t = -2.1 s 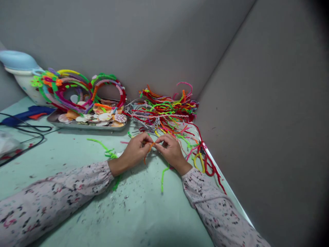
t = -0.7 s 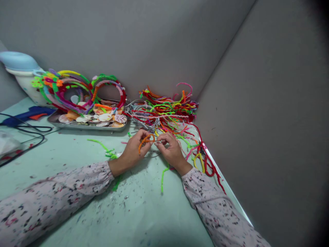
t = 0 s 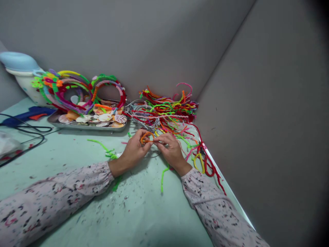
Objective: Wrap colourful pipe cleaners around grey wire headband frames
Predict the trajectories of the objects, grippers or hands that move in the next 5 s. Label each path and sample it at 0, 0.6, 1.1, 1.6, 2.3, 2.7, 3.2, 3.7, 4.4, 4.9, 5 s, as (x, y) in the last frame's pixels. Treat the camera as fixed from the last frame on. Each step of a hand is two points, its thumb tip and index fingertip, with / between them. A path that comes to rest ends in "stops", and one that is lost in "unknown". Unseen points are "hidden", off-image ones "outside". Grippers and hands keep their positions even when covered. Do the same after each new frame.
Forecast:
orange pipe cleaner: (146, 137) (148, 141) (150, 141) (152, 141) (152, 143) (153, 144) (153, 144) (157, 147) stops
left hand: (151, 142)/(150, 135) (152, 142)/(150, 135) (152, 141)/(153, 139) (152, 141)/(154, 142) (151, 140)/(153, 144) stops

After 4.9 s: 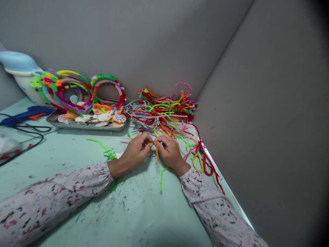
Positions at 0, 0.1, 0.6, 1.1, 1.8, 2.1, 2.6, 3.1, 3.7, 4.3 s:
orange pipe cleaner: (156, 147) (157, 146) (157, 145) (156, 144) (153, 140) (153, 138) (153, 136) (153, 137) (154, 139) (154, 139)

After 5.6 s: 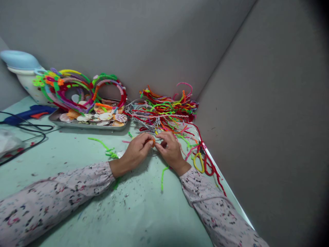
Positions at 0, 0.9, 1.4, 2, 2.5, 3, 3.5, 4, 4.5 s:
right hand: (156, 143)/(155, 137) (157, 142)/(155, 138) (157, 141)/(155, 139) (156, 142)/(155, 143) (157, 141)/(156, 146) (158, 140)/(158, 147) (157, 140)/(158, 147) (157, 140)/(158, 147) (160, 139)/(158, 138)

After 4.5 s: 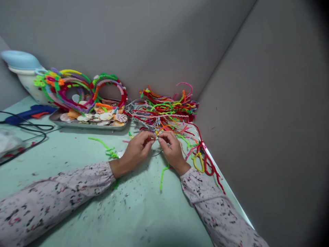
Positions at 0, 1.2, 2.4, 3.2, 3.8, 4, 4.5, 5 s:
orange pipe cleaner: (156, 138) (156, 139) (155, 143) (155, 144) (154, 145) (154, 145) (154, 144) (156, 146)
right hand: (161, 139)/(159, 137) (160, 140)/(159, 137) (159, 141)/(158, 139) (158, 142)/(158, 140) (157, 143)/(157, 140) stops

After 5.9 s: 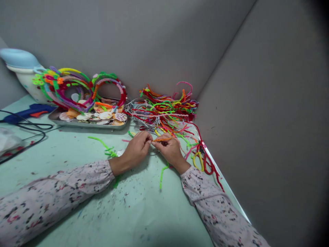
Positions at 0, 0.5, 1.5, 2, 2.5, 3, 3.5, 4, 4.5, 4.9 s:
orange pipe cleaner: (158, 140) (159, 139) (157, 138) (153, 137) (153, 135) (153, 135) (152, 136) (154, 141) stops
left hand: (150, 141)/(151, 143) (150, 140)/(152, 142) (152, 142)/(153, 140) (151, 140)/(151, 138) (151, 137)/(155, 136) (151, 136)/(154, 136) (152, 136)/(154, 137) (151, 138)/(152, 141) stops
right hand: (153, 143)/(154, 142) (154, 141)/(154, 141) (156, 139)/(156, 144) (156, 139)/(155, 141) (157, 138)/(156, 135) (157, 137)/(157, 135) (157, 138)/(157, 135) stops

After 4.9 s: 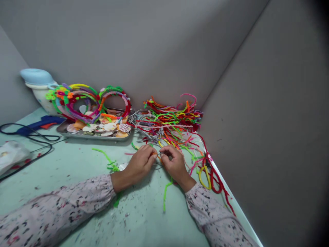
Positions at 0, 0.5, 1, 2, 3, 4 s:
left hand: (156, 154)/(156, 159) (155, 152)/(156, 156) (155, 153)/(156, 155) (153, 156)/(155, 158) (153, 157)/(157, 152) (154, 153)/(153, 145)
right hand: (163, 155)/(160, 152) (160, 155)/(159, 153) (158, 156)/(159, 153) (156, 158)/(160, 158) (157, 156)/(158, 156) (159, 154)/(160, 150)

